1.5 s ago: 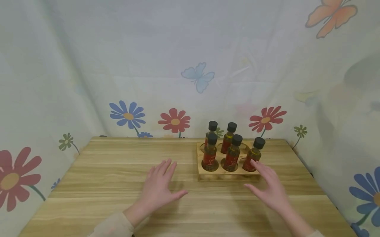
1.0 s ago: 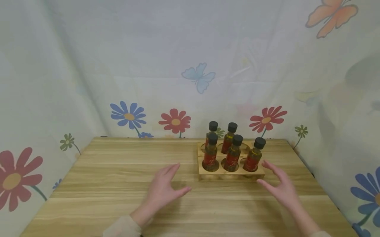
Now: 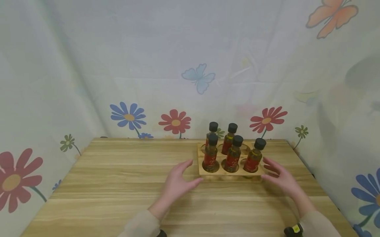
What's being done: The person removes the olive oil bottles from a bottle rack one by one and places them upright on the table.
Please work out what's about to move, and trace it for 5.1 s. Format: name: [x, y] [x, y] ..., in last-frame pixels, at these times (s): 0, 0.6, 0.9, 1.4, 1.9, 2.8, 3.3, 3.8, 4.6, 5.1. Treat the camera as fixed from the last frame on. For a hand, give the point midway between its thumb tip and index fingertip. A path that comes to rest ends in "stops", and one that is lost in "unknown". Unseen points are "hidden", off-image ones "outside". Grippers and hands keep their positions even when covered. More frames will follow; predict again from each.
olive oil bottle with red label and black cap: [210, 153] [210, 153] [210, 153] [210, 153] [210, 153] [210, 153] [211, 153] [206, 144] [183, 144] [168, 148]
left hand: [195, 167] [200, 158] [203, 155] [206, 152] [208, 145] [209, 138] [210, 138] [202, 129] [181, 127] [166, 132]

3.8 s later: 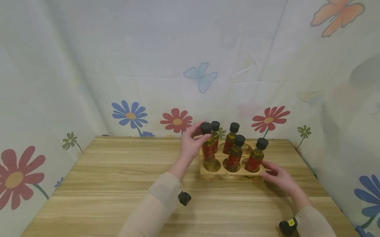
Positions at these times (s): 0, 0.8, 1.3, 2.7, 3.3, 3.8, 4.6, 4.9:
olive oil bottle with red label and black cap: [208, 144] [185, 143] [169, 147] stops
left hand: [204, 128] [182, 126] [168, 131] [160, 132] [158, 135] [158, 141] [178, 152] [187, 155]

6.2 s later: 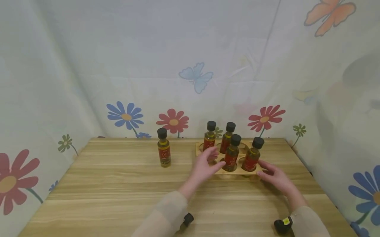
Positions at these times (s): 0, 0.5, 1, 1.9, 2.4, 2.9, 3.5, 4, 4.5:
olive oil bottle with red label and black cap: [232, 153] [232, 153] [232, 153] [233, 153] [233, 154] [231, 151] [222, 149] [212, 152] [201, 156]
left hand: [218, 153] [225, 147] [230, 141] [232, 139] [233, 140] [230, 135] [220, 130] [210, 133] [198, 137]

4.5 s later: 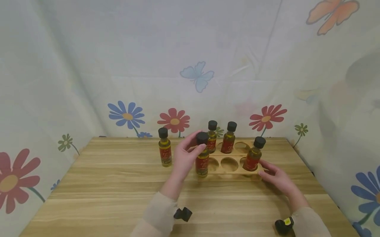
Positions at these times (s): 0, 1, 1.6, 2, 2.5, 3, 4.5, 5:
olive oil bottle with red label and black cap: [202, 156] [172, 158] [157, 157] [153, 154] [151, 152] stops
left hand: [199, 136] [168, 139] [152, 139] [148, 136] [147, 134] [147, 133] [142, 135] [140, 138]

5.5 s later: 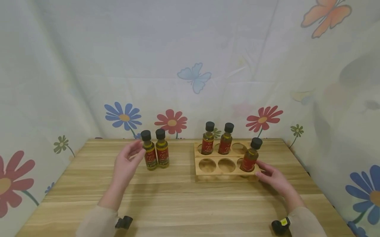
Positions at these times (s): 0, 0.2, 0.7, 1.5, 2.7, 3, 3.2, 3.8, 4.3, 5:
left hand: [141, 144] [147, 147] [164, 155] [187, 155] [220, 156] [226, 154] [230, 152] [243, 147] [248, 144] [250, 145]

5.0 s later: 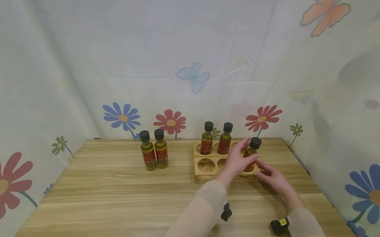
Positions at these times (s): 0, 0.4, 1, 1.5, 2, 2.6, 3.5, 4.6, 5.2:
olive oil bottle with red label and black cap: [251, 155] [251, 155] [249, 156] [245, 153] [238, 147] [225, 147] [199, 146] [173, 154] [164, 158]
left hand: [249, 145] [249, 145] [246, 146] [240, 141] [234, 134] [221, 133] [195, 132] [169, 141] [160, 144]

